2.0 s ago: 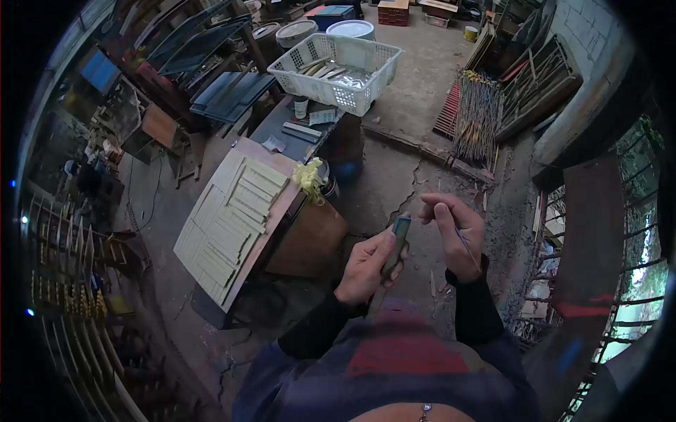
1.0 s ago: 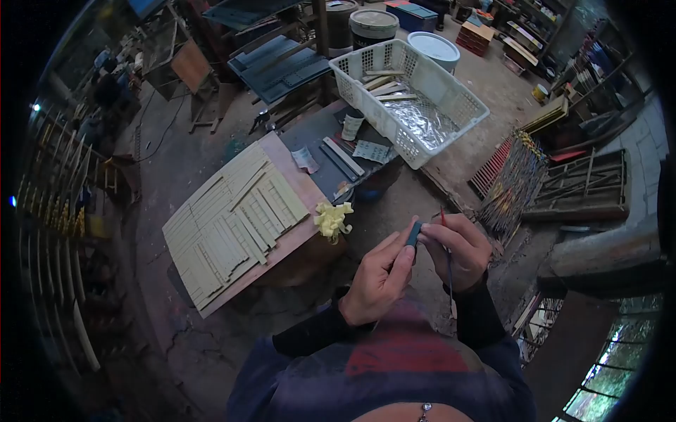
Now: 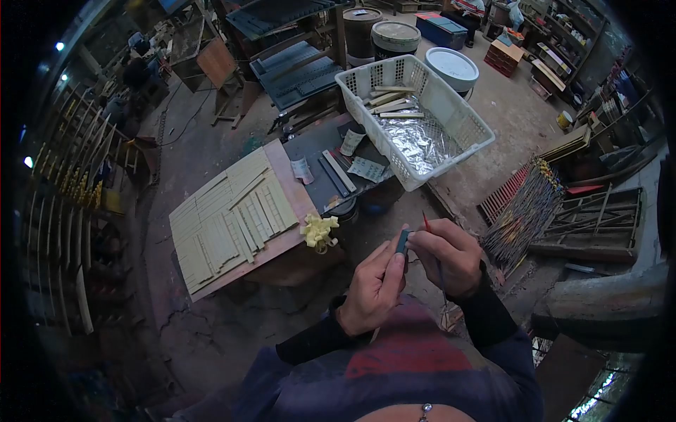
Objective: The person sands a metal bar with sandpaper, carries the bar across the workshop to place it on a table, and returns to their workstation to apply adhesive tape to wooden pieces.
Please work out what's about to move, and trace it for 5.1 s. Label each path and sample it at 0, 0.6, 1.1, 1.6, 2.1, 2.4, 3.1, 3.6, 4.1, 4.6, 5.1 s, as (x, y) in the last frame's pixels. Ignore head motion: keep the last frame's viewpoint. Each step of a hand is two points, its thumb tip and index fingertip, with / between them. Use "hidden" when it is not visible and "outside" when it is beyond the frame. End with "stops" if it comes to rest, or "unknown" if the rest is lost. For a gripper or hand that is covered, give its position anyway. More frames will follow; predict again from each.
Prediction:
dark gray metal bar with two holes: (391, 277) (407, 274) (402, 275) (393, 277) (395, 278) (399, 280) (410, 280) (414, 279) (411, 273) (347, 260) (260, 303)
strip of pale yellow masking tape: hidden (408, 287) (405, 279) (397, 280) (398, 282) (401, 282) (411, 280) (417, 283) (417, 276) (398, 299) (365, 326)
thin red-tipped craft knife: (436, 261) (451, 245) (445, 245) (439, 246) (441, 248) (448, 241) (457, 243) (460, 251) (464, 283) (460, 311) (417, 313)
left hand: (400, 259)/(408, 230) (412, 247)/(422, 225) (403, 245)/(416, 224) (395, 248)/(408, 226) (399, 248)/(410, 228) (405, 251)/(418, 233) (413, 252)/(427, 235) (415, 252)/(422, 229) (399, 243)/(411, 230) (322, 236)/(338, 230) (229, 294)/(240, 287)
right hand: (414, 244)/(417, 238) (426, 236)/(432, 223) (420, 234)/(424, 222) (414, 235)/(417, 221) (417, 238)/(417, 225) (425, 238)/(428, 226) (430, 241)/(440, 229) (438, 242)/(446, 238) (445, 279)/(452, 273) (446, 318)/(446, 306) (403, 316)/(400, 310)

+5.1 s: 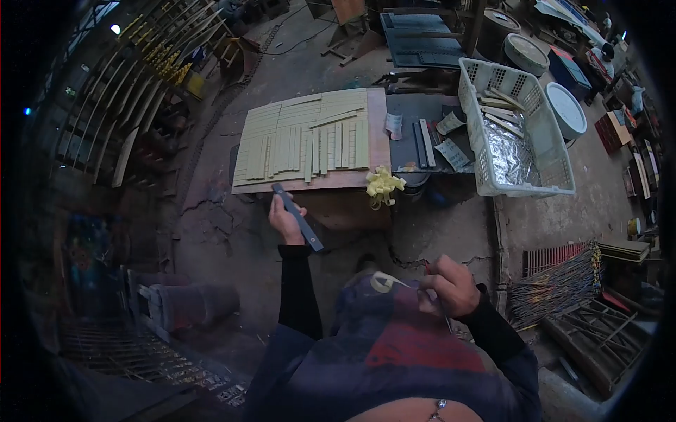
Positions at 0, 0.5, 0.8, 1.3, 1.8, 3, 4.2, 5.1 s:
dark gray metal bar with two holes: (298, 217) (236, 231) (235, 209) (266, 199) (304, 173) (342, 156) (380, 148) (372, 134)
strip of pale yellow masking tape: (387, 282) (380, 175) (384, 174) hidden hidden hidden hidden hidden
thin red-tipped craft knife: (438, 296) (396, 173) (400, 169) (438, 127) hidden hidden (417, 96) (417, 96)
curled piece of sandpaper: (394, 126) (394, 126) (394, 126) (394, 126) (396, 123) (396, 114) (409, 105) (391, 98)
left hand: (274, 195)/(288, 194) (216, 214)/(227, 210) (215, 190)/(226, 188) (246, 178)/(257, 171) (289, 149)/(305, 143) (336, 128)/(356, 128) (379, 137)/(393, 142) (365, 116)/(382, 132)
right hand: (423, 293)/(426, 284) (383, 185)/(389, 179) (385, 177)/(391, 166) (437, 136)/(432, 128) (400, 127)/(404, 117) (404, 120)/(393, 119) (394, 115)/(402, 110) (404, 120)/(390, 94)

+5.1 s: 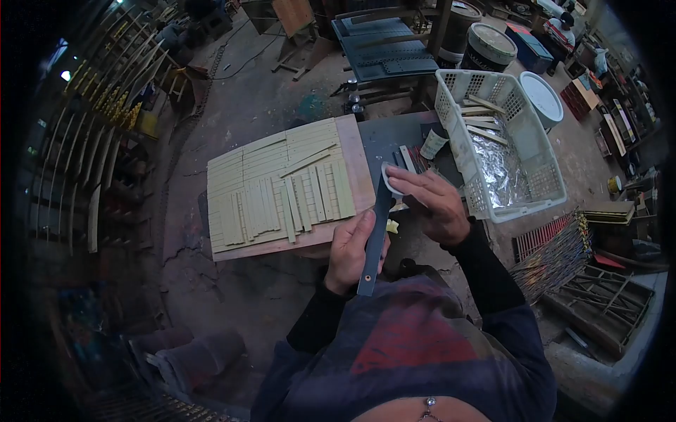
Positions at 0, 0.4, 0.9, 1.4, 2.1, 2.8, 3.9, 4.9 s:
dark gray metal bar with two holes: (377, 232) (373, 232) (348, 202) (352, 200) (375, 226) (371, 221) (366, 214) (359, 210)
curled piece of sandpaper: (394, 181) (392, 191) (374, 282) (380, 274) (419, 164) (390, 212) (362, 235) (365, 293)
left hand: (365, 211)/(387, 224) (368, 204)/(393, 206) (335, 183)/(358, 171) (337, 182)/(359, 170) (364, 206)/(379, 180) (358, 199)/(371, 175) (347, 194)/(366, 173) (344, 192)/(357, 167)
right hand: (411, 203)/(395, 181) (407, 210)/(394, 190) (395, 287)/(365, 279) (399, 279)/(371, 268) (425, 174)/(419, 151) (402, 229)/(392, 210) (385, 259)/(353, 247) (377, 307)/(347, 306)

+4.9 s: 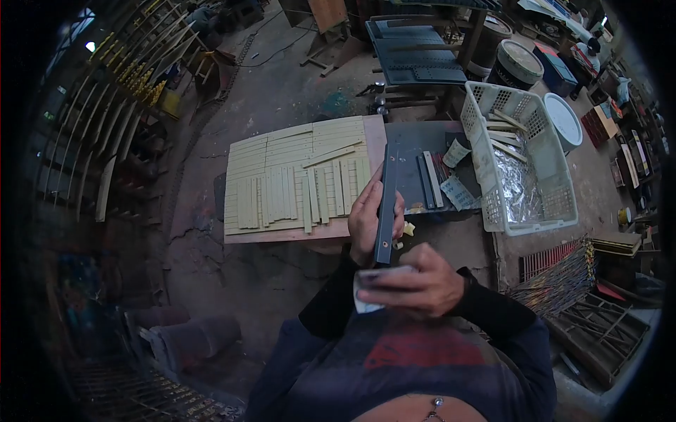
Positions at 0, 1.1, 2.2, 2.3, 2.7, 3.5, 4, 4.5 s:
dark gray metal bar with two holes: (387, 204) (329, 226) (320, 338) (325, 331) (322, 342) (311, 290) (304, 251) (331, 254)
curled piece of sandpaper: (378, 289) (405, 175) stops
left hand: (375, 184)/(388, 162) (310, 214)/(324, 190) (205, 290)/(201, 279) (208, 297)/(203, 287) (232, 284)/(234, 272) (257, 241)/(262, 231) (298, 243)/(299, 230) (298, 210)/(315, 215)
right hand: (395, 300)/(369, 294) (406, 174)/(404, 160) (336, 327)/(329, 327) (348, 319)/(340, 320) (349, 336)/(339, 333) (312, 348)/(305, 339) (327, 273)/(317, 262) (349, 277)/(339, 265)

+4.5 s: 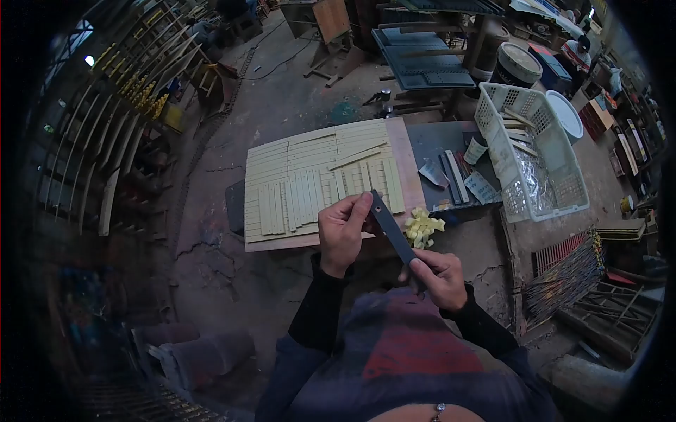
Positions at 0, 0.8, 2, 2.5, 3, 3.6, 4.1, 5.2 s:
dark gray metal bar with two holes: (397, 239) (390, 249) (392, 252) (392, 253) (400, 248) (377, 219) (376, 209) (387, 205)
left hand: (364, 195)/(379, 200) (358, 203)/(368, 210) (367, 206)/(373, 210) (360, 214)/(368, 209) (373, 213)/(375, 202) (374, 220)/(377, 219) (374, 211)/(376, 208) (396, 224)/(394, 210)
right hand: (415, 262)/(402, 252) (414, 273)/(401, 267) (412, 272)/(403, 266) (414, 274)/(406, 266) (419, 270)/(408, 263) (412, 274)/(396, 257) (413, 253)/(403, 249) (423, 250)/(410, 249)

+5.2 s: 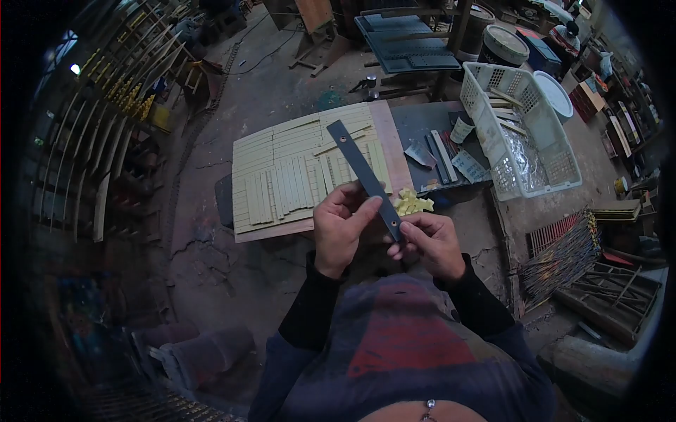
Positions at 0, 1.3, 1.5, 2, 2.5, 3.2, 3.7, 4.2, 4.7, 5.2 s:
dark gray metal bar with two holes: (367, 180) (377, 187) (380, 191) (406, 205) (421, 203) (397, 236) (373, 265) (385, 236) (442, 177) (439, 158)
left hand: (375, 199)/(373, 184) (349, 199)/(375, 199) (352, 207)/(379, 203) (384, 228)/(398, 209) (411, 240)/(411, 211) (399, 249)/(389, 242) (369, 250)/(381, 255) (380, 224)/(386, 220) (442, 168)/(440, 169) (426, 153)/(422, 154)
right hand: (407, 225)/(394, 225) (386, 250)/(359, 225) (400, 226)/(373, 199) (427, 175)/(421, 143) (441, 170)/(430, 148) (407, 212)/(405, 207) (448, 173)/(452, 166) (449, 171)/(453, 164) (455, 191)/(448, 196) (447, 177)/(446, 182)

